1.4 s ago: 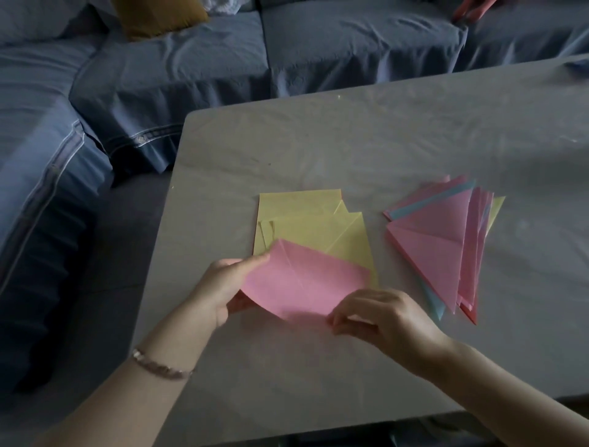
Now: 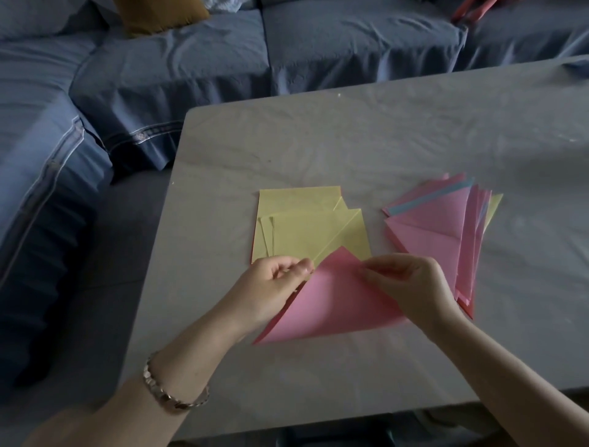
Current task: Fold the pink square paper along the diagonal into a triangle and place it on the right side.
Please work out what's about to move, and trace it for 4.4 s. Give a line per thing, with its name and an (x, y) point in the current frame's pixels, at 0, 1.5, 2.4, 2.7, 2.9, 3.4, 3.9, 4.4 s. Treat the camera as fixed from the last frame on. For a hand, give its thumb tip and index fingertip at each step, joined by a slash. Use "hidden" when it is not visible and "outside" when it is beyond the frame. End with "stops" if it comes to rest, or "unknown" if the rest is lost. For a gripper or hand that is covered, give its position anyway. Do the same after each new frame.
pink square paper: (333, 302) (363, 293) (369, 299) (366, 300) (366, 301) (366, 307) (367, 330) (333, 276)
left hand: (316, 259)/(318, 275) (337, 264)/(337, 251) (343, 265)/(348, 241) (341, 264)/(344, 244) (341, 265)/(345, 241) (341, 266)/(350, 244) (336, 294)/(343, 300) (298, 283)/(299, 287)
right hand: (355, 272)/(356, 267) (355, 264)/(366, 248) (360, 261)/(365, 249) (359, 259)/(361, 249) (360, 260)/(361, 250) (357, 264)/(357, 256) (343, 291)/(335, 287) (352, 308)/(343, 306)

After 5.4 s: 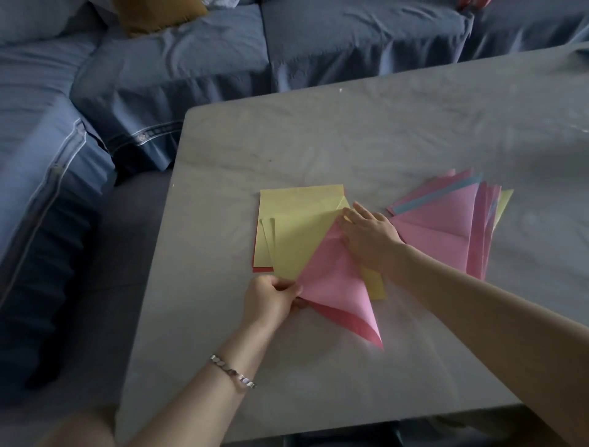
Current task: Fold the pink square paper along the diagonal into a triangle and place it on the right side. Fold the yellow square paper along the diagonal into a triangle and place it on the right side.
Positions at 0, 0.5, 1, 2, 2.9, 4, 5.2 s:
pink square paper: (335, 279) (336, 281) (345, 289) (459, 223) (449, 212) stops
yellow square paper: (302, 242) (302, 242) (302, 242) (326, 255) (332, 255) (356, 284) (363, 293)
left hand: (300, 289)/(302, 291) (302, 283)/(303, 288) (299, 285)/(300, 288) (309, 276)/(270, 248) (304, 278)/(300, 278) (294, 302)/(308, 294) (346, 254)/(350, 228)
right hand: (343, 229)/(333, 209) (352, 272)/(345, 237) (373, 356)/(357, 271) (417, 272)/(442, 229) (321, 319)/(314, 274) (376, 256)/(383, 254) (366, 256)/(375, 243)

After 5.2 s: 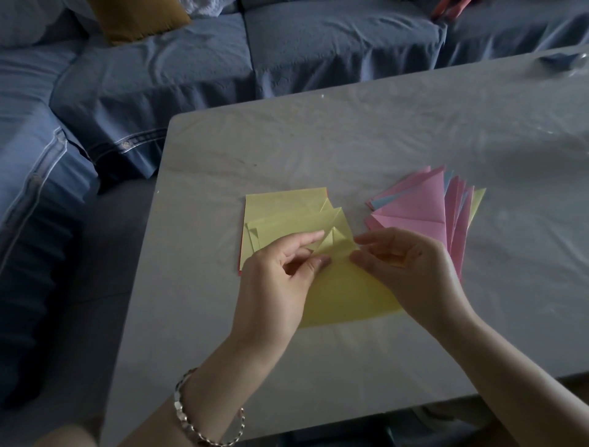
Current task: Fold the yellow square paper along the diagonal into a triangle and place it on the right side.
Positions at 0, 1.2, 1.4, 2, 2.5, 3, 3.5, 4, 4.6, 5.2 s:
yellow square paper: (342, 289) (345, 286) (348, 286) (343, 291) (354, 272) (319, 263) (321, 272) (319, 270) (326, 273) (427, 202)
left hand: (326, 253)/(330, 228) (334, 251)/(339, 234) (333, 252)/(340, 235) (337, 244)/(345, 241) (312, 252)/(315, 256) (290, 275)/(290, 278) (291, 277)/(289, 278) (291, 275)/(291, 280) (288, 274)/(289, 275) (290, 284)/(256, 266)
right hand: (345, 254)/(353, 241) (346, 254)/(350, 243) (345, 254)/(350, 241) (342, 259)/(347, 244) (332, 254)/(326, 242) (337, 301)/(341, 307) (331, 235)/(328, 218) (332, 254)/(335, 216) (355, 359)/(348, 265) (430, 236)/(428, 219)

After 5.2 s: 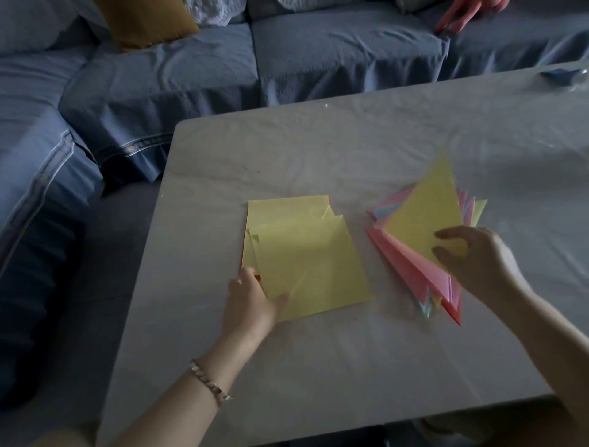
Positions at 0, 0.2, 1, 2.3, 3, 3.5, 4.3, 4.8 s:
yellow square paper: (429, 214) (411, 220) stops
yellow square paper: (311, 267) (311, 267) (310, 266) (326, 275) (336, 302) (338, 304) (342, 301) (341, 301)
left hand: (291, 291)/(257, 273) (289, 297)/(260, 274) (270, 284)/(261, 275) (283, 277)/(294, 261) (332, 281)/(317, 245) (333, 272)/(337, 254) (331, 266)/(340, 238) (329, 258)/(334, 234)
right hand: (432, 247)/(429, 230) (392, 284)/(388, 263) (318, 316)/(315, 290) (356, 279)/(353, 277) (338, 275)/(345, 273) (347, 266)/(356, 245) (351, 262)/(355, 250) (351, 259)/(352, 251)

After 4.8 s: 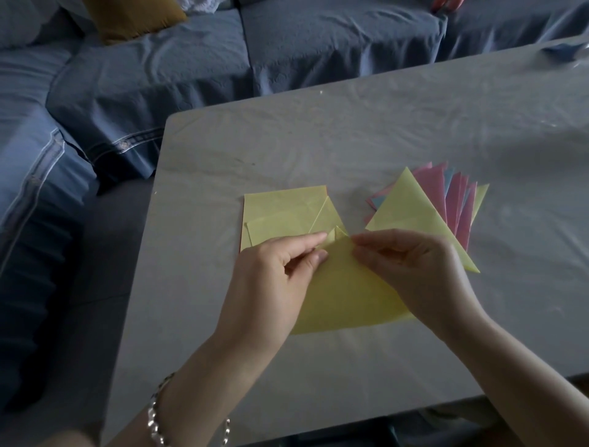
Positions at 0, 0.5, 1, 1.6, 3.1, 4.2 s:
yellow square paper: (341, 293) (340, 298) (360, 315) (317, 271) (326, 275) (412, 219)
yellow square paper: (285, 222) (285, 222) (285, 222) (285, 222) (285, 222) (299, 249)
left hand: (327, 250)/(331, 225) (327, 249)/(329, 230) (333, 278)/(339, 271) (296, 281)/(288, 277) (296, 280)/(285, 275) (296, 281)/(260, 252)
right hand: (349, 250)/(350, 241) (346, 250)/(349, 244) (336, 267)/(323, 267) (329, 303)/(324, 305) (348, 337)/(345, 263) (367, 293)/(356, 270)

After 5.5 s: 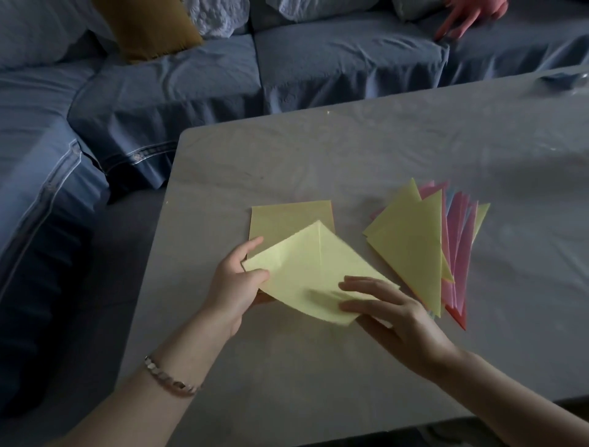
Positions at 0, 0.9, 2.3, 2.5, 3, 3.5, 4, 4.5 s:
yellow square paper: (315, 273) (339, 285) (341, 299) (341, 298) (343, 303) (350, 325) (327, 284) (329, 291)
left hand: (272, 274)/(272, 235) (279, 282)/(294, 279) (335, 259)/(338, 244) (334, 256)/(340, 240) (334, 256)/(340, 250) (340, 283)/(345, 283) (295, 283)/(294, 282) (298, 284)/(295, 283)
right hand: (352, 306)/(336, 300) (353, 259)/(360, 262) (340, 257)/(346, 252) (340, 256)/(347, 249) (345, 258)/(347, 252) (338, 282)/(328, 275) (336, 311)/(333, 319) (332, 253)/(334, 257)

